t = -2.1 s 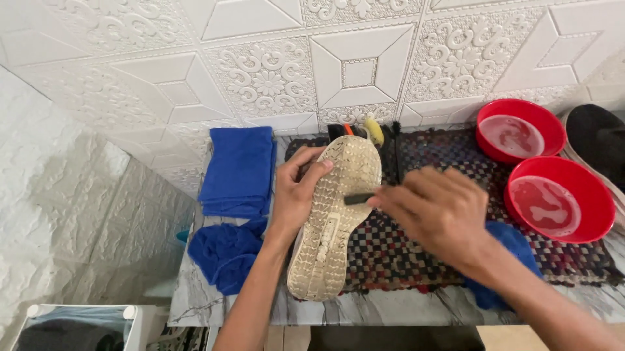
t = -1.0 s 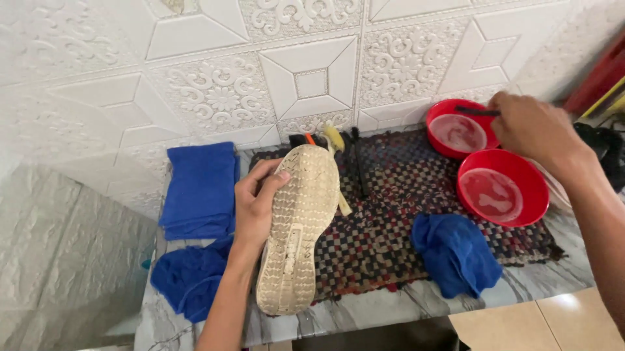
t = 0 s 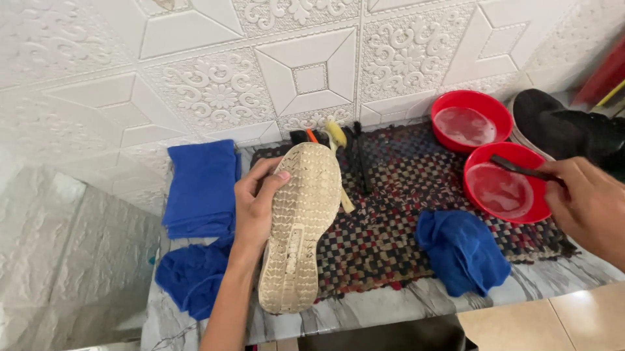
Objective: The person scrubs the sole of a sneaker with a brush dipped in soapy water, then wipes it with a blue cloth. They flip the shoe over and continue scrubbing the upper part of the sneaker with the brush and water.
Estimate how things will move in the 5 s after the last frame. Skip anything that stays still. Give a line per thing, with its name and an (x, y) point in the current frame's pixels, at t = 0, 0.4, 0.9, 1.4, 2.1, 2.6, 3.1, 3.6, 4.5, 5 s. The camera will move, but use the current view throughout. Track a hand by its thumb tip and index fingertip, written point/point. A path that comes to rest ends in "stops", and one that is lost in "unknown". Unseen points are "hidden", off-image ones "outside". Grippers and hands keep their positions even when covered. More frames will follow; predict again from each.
black brush with narrow head: (540, 175) (367, 227) (338, 217) (352, 206) (368, 127) (353, 135) (354, 149) (340, 131) (395, 105) (486, 116)
right hand: (550, 185)/(545, 166) (369, 237)/(343, 223) (342, 218)/(310, 212) (331, 227)/(320, 224) (346, 146)/(345, 149) (334, 163)/(334, 164) (330, 176)/(332, 180) (321, 168)/(326, 170) (368, 124)/(363, 120) (494, 122)/(474, 111)

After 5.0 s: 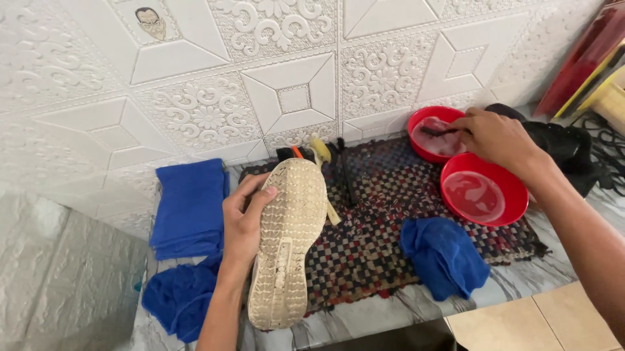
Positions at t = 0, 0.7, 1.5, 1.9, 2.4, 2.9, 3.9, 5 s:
black brush with narrow head: (457, 130) (515, 177) (330, 152) (328, 154) (320, 122) (314, 129) (335, 119) (446, 130)
right hand: (464, 135)/(446, 125) (526, 186)/(516, 171) (314, 182)/(324, 175) (307, 183)/(323, 175) (304, 149)/(316, 142) (305, 149)/(311, 145) (319, 142)/(328, 133) (454, 134)/(448, 129)

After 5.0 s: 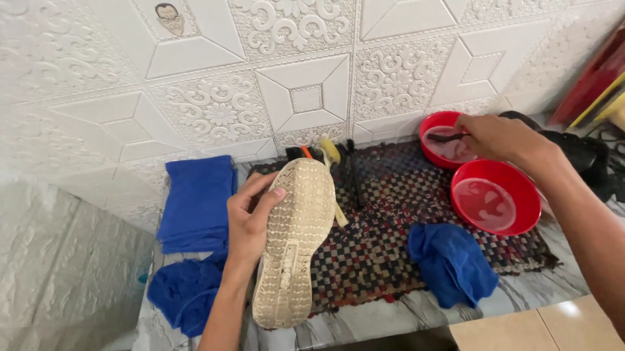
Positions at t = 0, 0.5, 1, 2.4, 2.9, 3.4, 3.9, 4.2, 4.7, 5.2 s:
black brush with narrow head: (463, 136) (531, 177) (516, 178) (386, 149) (379, 167) stops
black brush with wide head: (354, 174) (354, 174) (354, 174) (354, 174) (357, 173) (470, 127) (520, 190) (531, 195) (343, 205) (346, 216)
left hand: (280, 188)/(287, 176) (277, 187)/(283, 173) (280, 186)/(286, 174) (266, 178)/(269, 167) (271, 179)/(273, 168) (268, 180)/(275, 172) (267, 180)/(272, 173) (269, 182)/(275, 173) (276, 184)/(281, 170) (279, 184)/(284, 169)
right hand: (470, 139)/(463, 134) (533, 182)/(538, 173) (525, 185)/(508, 168) (385, 152)/(389, 147) (356, 168)/(371, 174) (476, 123)/(483, 130) (523, 187)/(530, 186) (541, 199)/(542, 189) (325, 224)/(326, 214) (326, 232)/(331, 229)

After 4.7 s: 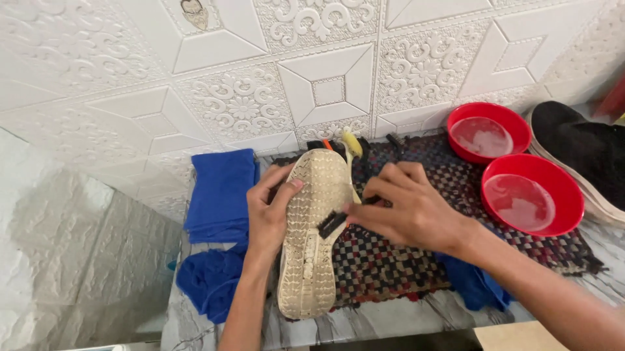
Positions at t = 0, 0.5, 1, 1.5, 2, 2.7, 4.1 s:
black brush with wide head: (369, 202) (373, 213) (385, 207) (396, 182) (377, 137) (360, 158) (387, 163)
right hand: (348, 220)/(350, 211) (350, 228)/(355, 225) (361, 218)/(367, 217) (369, 187)/(378, 195) (349, 162)/(364, 156) (338, 191)/(345, 181) (361, 178)/(372, 176)

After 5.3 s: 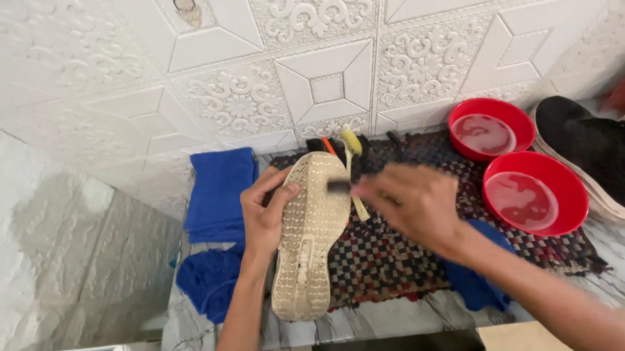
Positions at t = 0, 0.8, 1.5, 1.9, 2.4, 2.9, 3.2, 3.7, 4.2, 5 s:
black brush with wide head: (386, 189) (381, 165) (354, 206) (346, 224) (422, 122) (386, 166) (379, 171) stops
crumpled blue cloth: (478, 265) (478, 265) (478, 265) (478, 265) (478, 265) (478, 265) (478, 265) (484, 265) (332, 168) (330, 178)
right hand: (362, 189)/(370, 192) (361, 170)/(371, 167) (338, 214)/(337, 213) (330, 235)/(332, 230) (427, 122)/(424, 117) (380, 163)/(390, 164) (423, 187)/(428, 179) (487, 272)/(497, 247) (327, 200)/(323, 177) (318, 207)/(316, 185)

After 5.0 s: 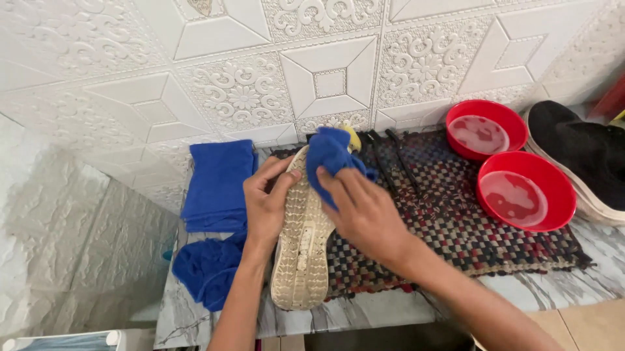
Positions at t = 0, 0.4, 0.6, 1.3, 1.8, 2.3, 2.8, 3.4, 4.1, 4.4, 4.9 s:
crumpled blue cloth: (334, 166) (363, 253) (417, 193) (337, 201) (323, 197) (366, 169) (365, 197) (382, 110) (396, 131) (339, 219) (375, 129)
left hand: (297, 169)/(303, 163) (297, 170)/(300, 156) (297, 170)/(302, 155) (303, 169)/(308, 155) (293, 166)/(300, 152) (300, 171)/(303, 154) (301, 172)/(304, 155) (297, 169)/(300, 151) (298, 173)/(299, 153) stops
right hand: (321, 196)/(320, 174) (367, 241)/(363, 229) (410, 211)/(425, 182) (334, 233)/(323, 214) (315, 219)/(311, 194) (350, 177)/(350, 156) (340, 246)/(343, 195) (369, 105)/(377, 86) (385, 128)/(392, 96) (341, 261)/(321, 221) (361, 116)/(362, 101)

